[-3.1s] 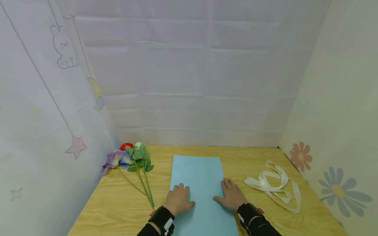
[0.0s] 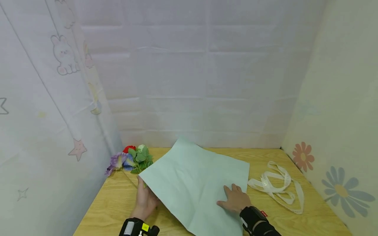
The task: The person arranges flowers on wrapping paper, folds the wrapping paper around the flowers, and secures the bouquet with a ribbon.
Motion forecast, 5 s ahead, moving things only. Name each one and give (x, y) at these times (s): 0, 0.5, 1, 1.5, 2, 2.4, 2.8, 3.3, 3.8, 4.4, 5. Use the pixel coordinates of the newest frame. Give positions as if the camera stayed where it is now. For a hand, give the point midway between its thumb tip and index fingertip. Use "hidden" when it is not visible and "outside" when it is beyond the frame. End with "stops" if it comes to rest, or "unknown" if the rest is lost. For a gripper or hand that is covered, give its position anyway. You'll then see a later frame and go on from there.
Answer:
red rose: (135, 162) (135, 162) (135, 162) (135, 162) (135, 162) (135, 162) (135, 162) (135, 162) (134, 161) (157, 135) (194, 152)
left hand: (154, 174) (164, 183) (192, 201) (186, 198) (187, 196) (187, 197) (166, 178) (146, 185) (135, 175) (160, 151) (198, 171)
right hand: (226, 197) (225, 197) (225, 196) (227, 195) (227, 194) (217, 197) stops

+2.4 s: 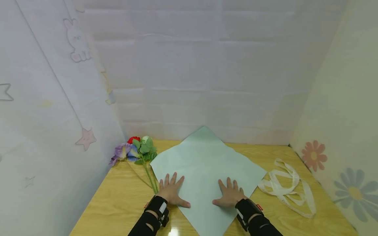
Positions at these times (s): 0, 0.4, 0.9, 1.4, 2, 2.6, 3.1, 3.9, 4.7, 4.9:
red rose: (141, 155) (141, 155) (141, 155) (137, 153) (162, 127) (199, 147) (203, 153) (201, 160) stops
left hand: (190, 192) (170, 171) (150, 178) (139, 167) (164, 144) (203, 166) (209, 174) (195, 161) (138, 162) (135, 170)

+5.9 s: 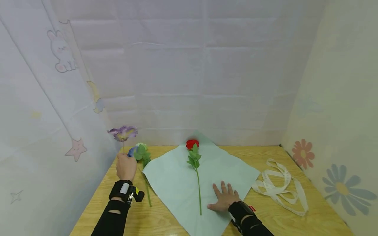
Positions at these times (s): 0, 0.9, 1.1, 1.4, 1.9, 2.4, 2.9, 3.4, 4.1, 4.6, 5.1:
purple flower: (123, 143) (186, 155) (186, 156) (186, 156) (182, 156) stops
blue flower: (134, 156) (134, 156) (134, 156) (134, 156) (134, 156) (134, 156) (125, 164) (133, 144) (191, 136) (202, 153) (203, 156)
left hand: (130, 158) (190, 169) (193, 175) (193, 171) (168, 147) (140, 168) (135, 179) (135, 161) (192, 151) (202, 164) (204, 168)

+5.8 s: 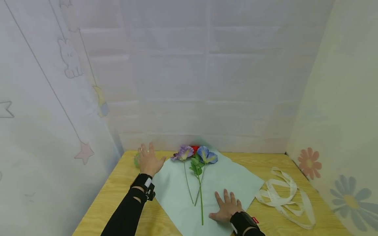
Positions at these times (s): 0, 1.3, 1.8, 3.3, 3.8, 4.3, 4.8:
pale green-white rose: (137, 161) (143, 147) (177, 139) (198, 160) stops
left hand: (161, 150) (142, 166) (178, 157) (192, 176) (183, 198) (186, 211) (179, 214)
right hand: (217, 206) (217, 205) (217, 206) (217, 207) (217, 206) (227, 221) (229, 220)

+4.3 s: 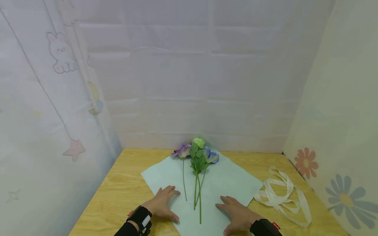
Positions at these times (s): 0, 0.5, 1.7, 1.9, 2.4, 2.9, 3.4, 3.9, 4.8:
left hand: (183, 208) (177, 210) (176, 208) (176, 208) (175, 210) (174, 207) (185, 213) (178, 203) (184, 198)
right hand: (222, 219) (224, 218) (226, 214) (219, 222) (228, 218) (235, 211) (225, 218) (229, 209) (226, 206)

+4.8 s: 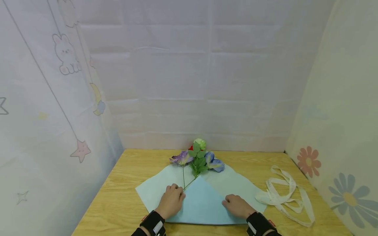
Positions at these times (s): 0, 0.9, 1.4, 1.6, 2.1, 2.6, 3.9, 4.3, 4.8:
left hand: (188, 199) (189, 201) (191, 202) (195, 208) (195, 209) (190, 210) (189, 210) (197, 208) (182, 211)

